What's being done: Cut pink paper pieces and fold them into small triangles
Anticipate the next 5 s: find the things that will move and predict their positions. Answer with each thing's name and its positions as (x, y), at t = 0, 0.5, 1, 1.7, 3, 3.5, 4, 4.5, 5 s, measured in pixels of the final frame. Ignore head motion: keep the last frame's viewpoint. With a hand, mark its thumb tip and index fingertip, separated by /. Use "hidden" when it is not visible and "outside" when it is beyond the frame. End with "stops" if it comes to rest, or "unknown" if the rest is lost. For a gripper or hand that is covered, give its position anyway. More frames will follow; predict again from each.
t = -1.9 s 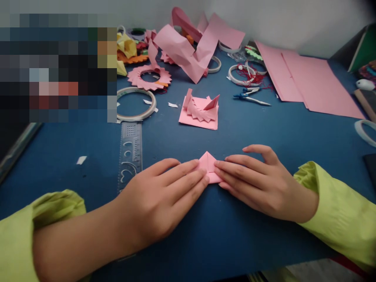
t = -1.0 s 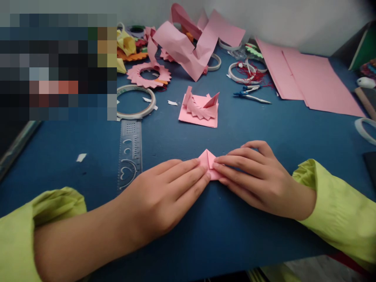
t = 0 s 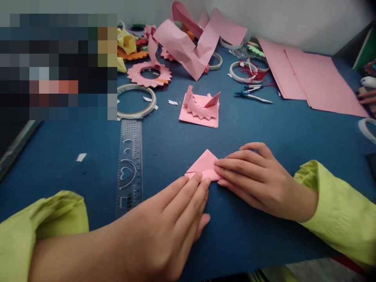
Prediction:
left hand: (201, 219)/(209, 202) (199, 229)/(208, 212) (201, 222)/(207, 202) (202, 223)/(206, 203) (198, 192)/(210, 175) (199, 194)/(215, 176) (201, 205)/(207, 189) (200, 217)/(208, 200) (202, 220)/(210, 202)
right hand: (225, 181)/(217, 175) (228, 183)/(219, 177) (228, 183)/(222, 180) (225, 180)/(218, 173) (225, 176)/(220, 174) (225, 173)/(226, 174) (223, 172)/(223, 175) (224, 172)/(223, 172) (227, 174)/(223, 174)

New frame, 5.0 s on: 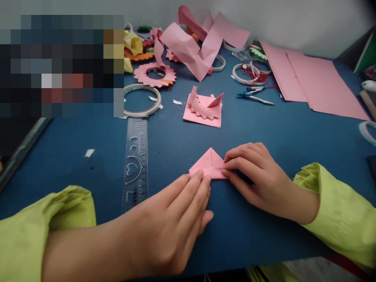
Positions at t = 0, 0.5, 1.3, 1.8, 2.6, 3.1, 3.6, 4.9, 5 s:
small folded pink paper triangle: (210, 164) (211, 165) (211, 165) (210, 165) (210, 167) (211, 165) (212, 173) stops
left hand: (205, 216)/(212, 198) (203, 222)/(212, 202) (210, 216)/(215, 197) (209, 218)/(215, 197) (195, 206)/(194, 201) (198, 182)/(199, 178) (194, 194)/(194, 192) (197, 186)/(193, 188) (197, 183)/(195, 184)
right hand: (229, 172)/(226, 172) (229, 171)/(227, 171) (229, 171)/(228, 171) (228, 180)/(228, 180) (227, 191)/(240, 197) (224, 184)/(218, 174) (231, 188)/(235, 189) (232, 185)/(230, 183) (233, 181)/(229, 180)

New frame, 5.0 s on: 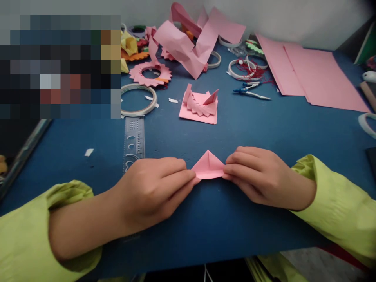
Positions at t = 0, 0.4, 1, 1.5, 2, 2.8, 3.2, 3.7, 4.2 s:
left hand: (193, 179)/(191, 180) (192, 176)/(190, 180) (193, 179)/(194, 181) (192, 170)/(188, 177) (191, 173)/(201, 174) (190, 194)/(199, 181) (188, 194)/(195, 183) (188, 189)/(184, 190) (196, 187)/(205, 182)
right hand: (228, 175)/(225, 175) (229, 172)/(231, 177) (225, 180)/(224, 178) (224, 170)/(230, 172) (223, 170)/(235, 174) (228, 192)/(212, 179) (229, 189)/(220, 181) (234, 185)/(244, 190) (229, 178)/(222, 174)

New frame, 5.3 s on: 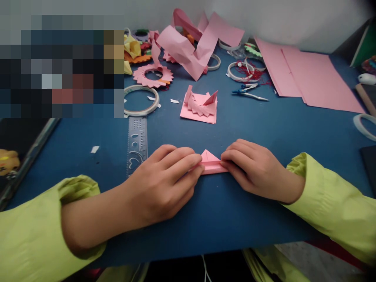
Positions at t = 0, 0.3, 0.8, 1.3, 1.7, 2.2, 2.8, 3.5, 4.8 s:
small folded pink paper triangle: (209, 164) (209, 163) (208, 163) (208, 163) (209, 164) (209, 149) (199, 134) (194, 149) (199, 157)
left hand: (196, 179)/(205, 169) (200, 190)/(207, 186) (200, 189)/(200, 185) (197, 189)/(206, 176) (199, 181)/(194, 180) (195, 158)/(200, 160) (208, 129)/(189, 145) (208, 135)/(192, 153) (209, 143)/(192, 157)
right hand: (226, 163)/(222, 164) (225, 163)/(224, 163) (221, 182)/(215, 173) (219, 193)/(214, 176) (221, 184)/(238, 182) (223, 144)/(223, 146) (220, 119)/(218, 136) (204, 144)/(208, 152) (204, 150)/(212, 161)

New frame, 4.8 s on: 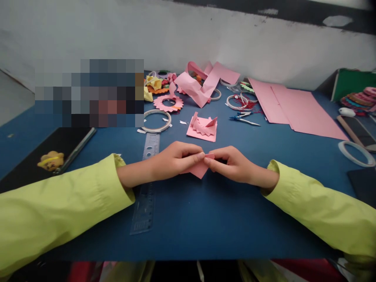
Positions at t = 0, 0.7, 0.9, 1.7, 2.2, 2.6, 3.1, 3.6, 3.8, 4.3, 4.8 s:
small folded pink paper triangle: (200, 168) (200, 166) (199, 167) (204, 155) (202, 145) (201, 147) (207, 144) (208, 147) (208, 148) (206, 146) (208, 152)
left hand: (208, 156)/(194, 167) (206, 156)/(198, 168) (206, 159)/(203, 169) (200, 154)/(195, 165) (197, 144)/(196, 151) (196, 139)/(190, 157) (200, 144)/(191, 158) (200, 145)/(193, 157) (198, 146)/(195, 157) (203, 147)/(196, 158) (202, 150)/(204, 157)
right hand: (204, 161)/(210, 172) (202, 163)/(203, 170) (202, 165)/(203, 172) (204, 165)/(205, 167) (205, 158)/(208, 165) (211, 145)/(215, 153) (220, 133)/(221, 155) (220, 137)/(216, 162) (220, 142)/(213, 163) (213, 143)/(215, 160) (221, 136)/(220, 166)

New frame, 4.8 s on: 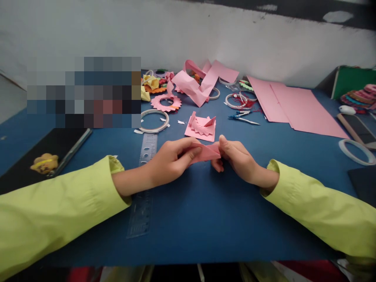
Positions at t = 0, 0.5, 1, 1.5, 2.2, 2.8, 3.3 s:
small folded pink paper triangle: (206, 153) (208, 155) (204, 153) (207, 156) (207, 160) (202, 160) (201, 158)
left hand: (199, 150)/(201, 157) (202, 153)/(202, 159) (203, 155)/(204, 159) (201, 153)/(204, 158) (201, 157)/(205, 161) (200, 154)/(200, 162) (202, 151)/(196, 162)
right hand: (218, 136)/(218, 167) (214, 142)/(215, 166) (210, 157)/(205, 159) (215, 146)/(218, 163) (210, 154)/(223, 168) (206, 160)/(213, 170) (208, 155)/(212, 165)

